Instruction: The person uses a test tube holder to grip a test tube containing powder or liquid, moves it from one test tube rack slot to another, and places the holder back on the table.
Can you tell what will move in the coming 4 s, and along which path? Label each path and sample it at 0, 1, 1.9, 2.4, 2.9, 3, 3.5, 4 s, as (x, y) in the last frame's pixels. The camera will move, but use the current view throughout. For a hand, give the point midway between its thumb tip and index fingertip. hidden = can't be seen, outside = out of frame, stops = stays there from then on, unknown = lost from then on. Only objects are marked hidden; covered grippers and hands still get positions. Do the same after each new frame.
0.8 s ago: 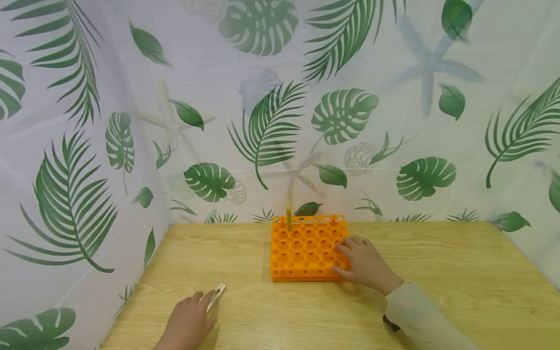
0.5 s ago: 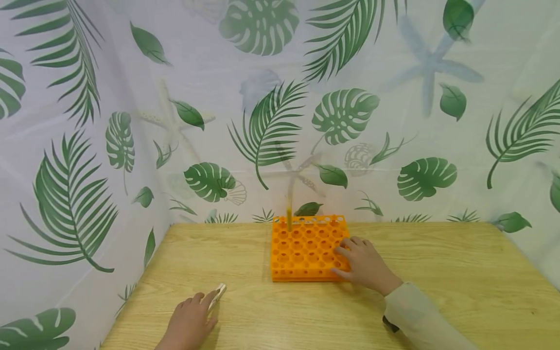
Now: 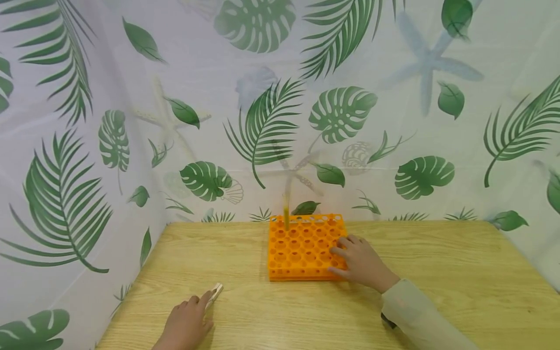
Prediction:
left hand: (227, 298) (218, 302) (217, 304) (217, 304) (213, 303) (212, 301) (215, 299) (216, 291)

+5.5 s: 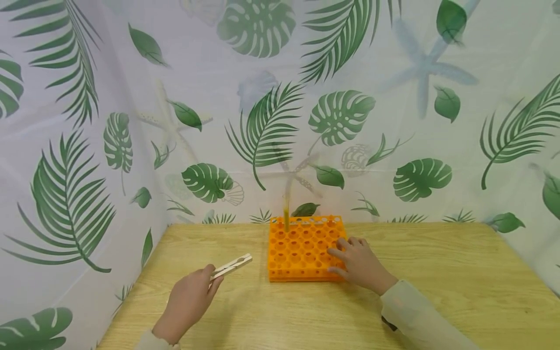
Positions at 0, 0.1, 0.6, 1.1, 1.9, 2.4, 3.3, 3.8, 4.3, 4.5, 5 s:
wooden test tube holder: (227, 268) (228, 267) (231, 252) (237, 239) (249, 220) (253, 212) (261, 201) (266, 197) (267, 194) (268, 193) (271, 193)
left hand: (233, 270) (234, 270) (234, 257) (239, 247) (251, 229) (255, 222) (264, 211) (269, 207) (270, 205) (271, 204) (276, 203)

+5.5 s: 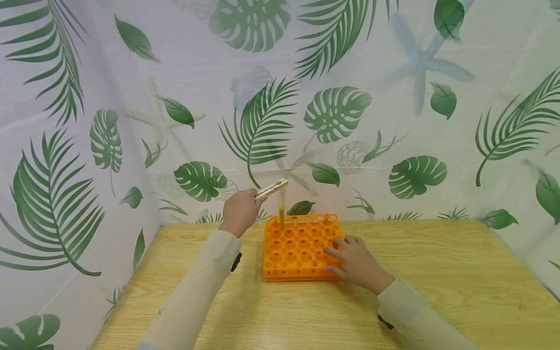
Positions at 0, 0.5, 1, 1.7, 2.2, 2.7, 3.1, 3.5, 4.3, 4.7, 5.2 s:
wooden test tube holder: (269, 191) (269, 190) (270, 192) (271, 195) (272, 196) (273, 198) (273, 198) (273, 200) (275, 205) (275, 207) (274, 210)
left hand: (272, 200) (273, 200) (273, 202) (273, 204) (274, 206) (275, 208) (275, 209) (275, 210) (278, 213) stops

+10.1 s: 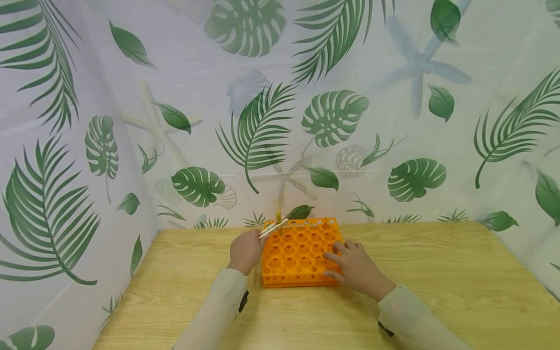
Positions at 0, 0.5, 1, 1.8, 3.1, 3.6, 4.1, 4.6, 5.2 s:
wooden test tube holder: (271, 229) (272, 229) (272, 229) (270, 226) (266, 222) (261, 223) (255, 228) (254, 235) (257, 240)
test tube with yellow liquid: (279, 217) (279, 217) (279, 217) (278, 215) (274, 212) (269, 214) (264, 218) (262, 224) (266, 229)
left hand: (275, 236) (275, 236) (275, 236) (273, 233) (269, 229) (264, 232) (257, 237) (257, 243) (259, 249)

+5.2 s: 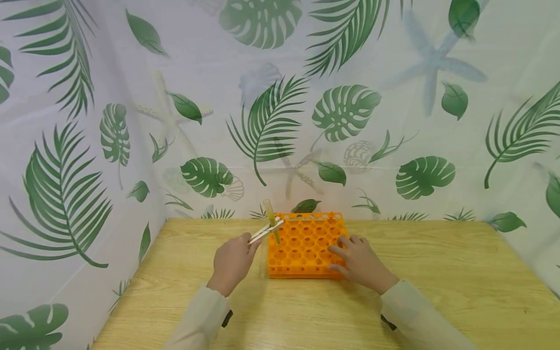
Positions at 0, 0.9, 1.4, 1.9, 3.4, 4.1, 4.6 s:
wooden test tube holder: (264, 232) (270, 241) (272, 244) (273, 248) (277, 256) stops
test tube with yellow liquid: (273, 222) (279, 231) (282, 234) (282, 238) (286, 244) stops
left hand: (266, 241) (271, 250) (273, 253) (274, 256) (277, 262) stops

